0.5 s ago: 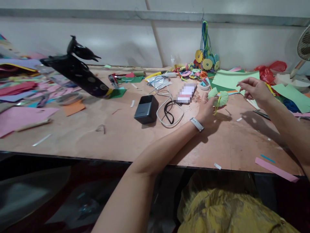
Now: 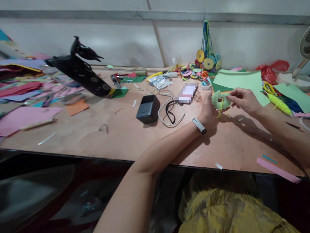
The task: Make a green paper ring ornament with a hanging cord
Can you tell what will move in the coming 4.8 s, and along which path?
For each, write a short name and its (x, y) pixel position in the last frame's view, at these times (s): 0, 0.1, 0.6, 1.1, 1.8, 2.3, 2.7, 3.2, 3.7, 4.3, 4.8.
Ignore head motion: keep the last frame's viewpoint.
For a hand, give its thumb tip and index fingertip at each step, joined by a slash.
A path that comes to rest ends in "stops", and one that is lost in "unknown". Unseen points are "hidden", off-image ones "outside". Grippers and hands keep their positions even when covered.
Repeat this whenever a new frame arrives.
left hand: (214, 89)/(222, 91) (212, 88)/(222, 91) (218, 92)/(223, 94) (219, 92)/(223, 96) (218, 93)/(222, 94) (222, 93)/(224, 96) (220, 91)/(222, 94) (217, 95)/(221, 97) stops
right hand: (224, 97)/(228, 99) (223, 98)/(228, 99) (222, 100)/(226, 101) (224, 101)/(224, 102) (222, 102)/(223, 104) (223, 99)/(226, 102) (223, 98)/(226, 99) (222, 101)/(224, 103) stops

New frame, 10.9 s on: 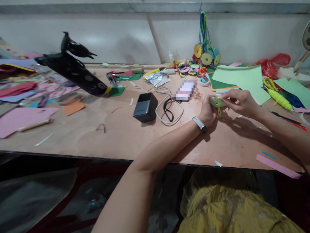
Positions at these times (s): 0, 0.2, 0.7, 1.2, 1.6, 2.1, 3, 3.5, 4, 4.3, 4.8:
green paper ring: (217, 102) (215, 102) (215, 102) (216, 102) (217, 103) (217, 103) (218, 103) (219, 101) (221, 99) (220, 95) (222, 99)
yellow cord: (219, 111) (218, 111) (218, 111) (218, 111) (219, 111) (219, 112) (220, 112) (220, 110) (220, 109) (218, 107) (220, 102)
right hand: (222, 101)/(220, 103) (221, 103)/(219, 105) (222, 102)/(219, 104) (221, 101)/(218, 103) (220, 101)/(217, 103) (220, 102)/(218, 105) (220, 102)/(218, 105) (222, 98)/(219, 99) (222, 93)/(225, 96) (222, 90)/(227, 96) (222, 93)/(229, 102)

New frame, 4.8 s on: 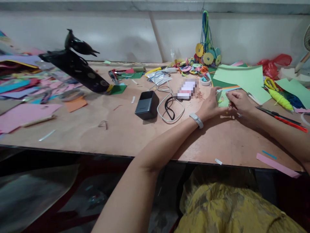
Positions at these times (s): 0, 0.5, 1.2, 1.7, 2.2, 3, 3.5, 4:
yellow cord: (220, 101) (225, 109) (226, 111) (226, 111) (226, 111) (225, 109) stops
left hand: (231, 111)/(222, 88) (222, 108)/(224, 102) (226, 113)/(225, 107) (226, 110)/(225, 101) (226, 111)/(228, 93) (227, 116)/(230, 94) (229, 114)/(226, 96) unknown

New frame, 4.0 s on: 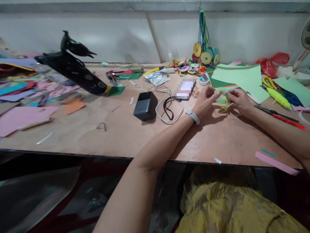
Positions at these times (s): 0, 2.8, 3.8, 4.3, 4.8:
green paper ring: (222, 98) (221, 104) (217, 107) (221, 103) (221, 101)
yellow cord: (224, 107) (226, 103) (218, 106) (226, 97) (220, 104)

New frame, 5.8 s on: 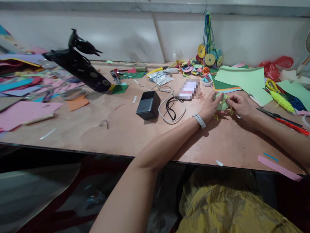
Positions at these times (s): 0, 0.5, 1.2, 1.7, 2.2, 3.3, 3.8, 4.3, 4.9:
green paper ring: (222, 102) (223, 101) (225, 103) (228, 107) (228, 107) (228, 109) (230, 109) (225, 101) (224, 100)
yellow cord: (228, 107) (229, 103) (228, 101) (228, 104) (230, 101) (236, 100) (236, 98) (230, 99) (229, 98)
left hand: (224, 94)/(223, 96) (224, 91)/(224, 94) (226, 92)/(225, 96) (231, 98)/(233, 99) (230, 97)/(232, 99) (232, 101)/(231, 107) (235, 103)/(234, 106) (228, 96)/(226, 99) (227, 97)/(225, 99)
right hand: (223, 99)/(227, 103) (226, 95)/(230, 98) (226, 94)/(231, 98) (227, 94)/(230, 100) (231, 90)/(234, 95) (241, 87)/(241, 89) (233, 91)/(236, 92) (227, 104)/(233, 101) (229, 99)/(230, 101)

